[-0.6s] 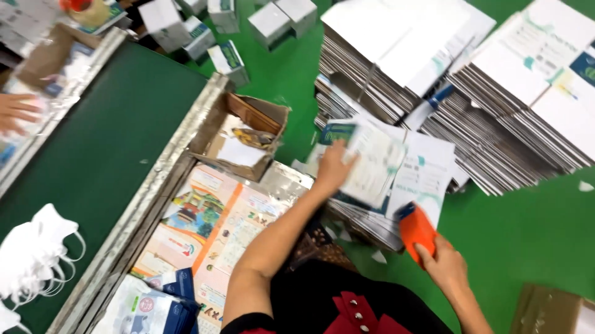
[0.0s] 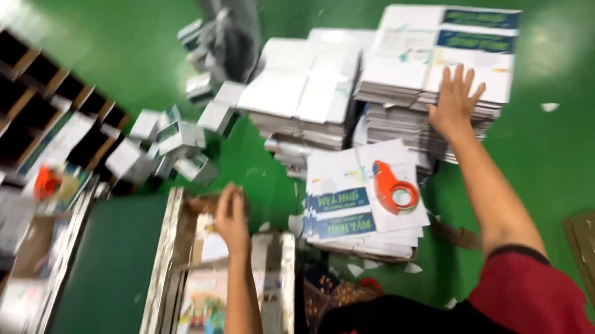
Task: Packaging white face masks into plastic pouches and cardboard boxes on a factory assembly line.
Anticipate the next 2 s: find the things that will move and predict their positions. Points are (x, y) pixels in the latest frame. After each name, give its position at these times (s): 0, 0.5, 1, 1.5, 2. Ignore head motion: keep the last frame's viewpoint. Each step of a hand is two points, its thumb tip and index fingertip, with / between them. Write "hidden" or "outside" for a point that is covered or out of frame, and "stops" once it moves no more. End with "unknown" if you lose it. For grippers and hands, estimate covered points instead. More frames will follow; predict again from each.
printed cardboard box blank: (439, 54) (387, 69) (310, 193) (334, 219) (339, 185)
left hand: (235, 195)/(229, 184) (243, 200)/(233, 184) (303, 198)/(258, 170) (314, 192)/(262, 158) (302, 179)/(295, 170)
right hand: (427, 108)/(446, 70) (443, 120)/(438, 99) (365, 236)/(351, 213) (372, 229)/(354, 215) (360, 150)/(357, 142)

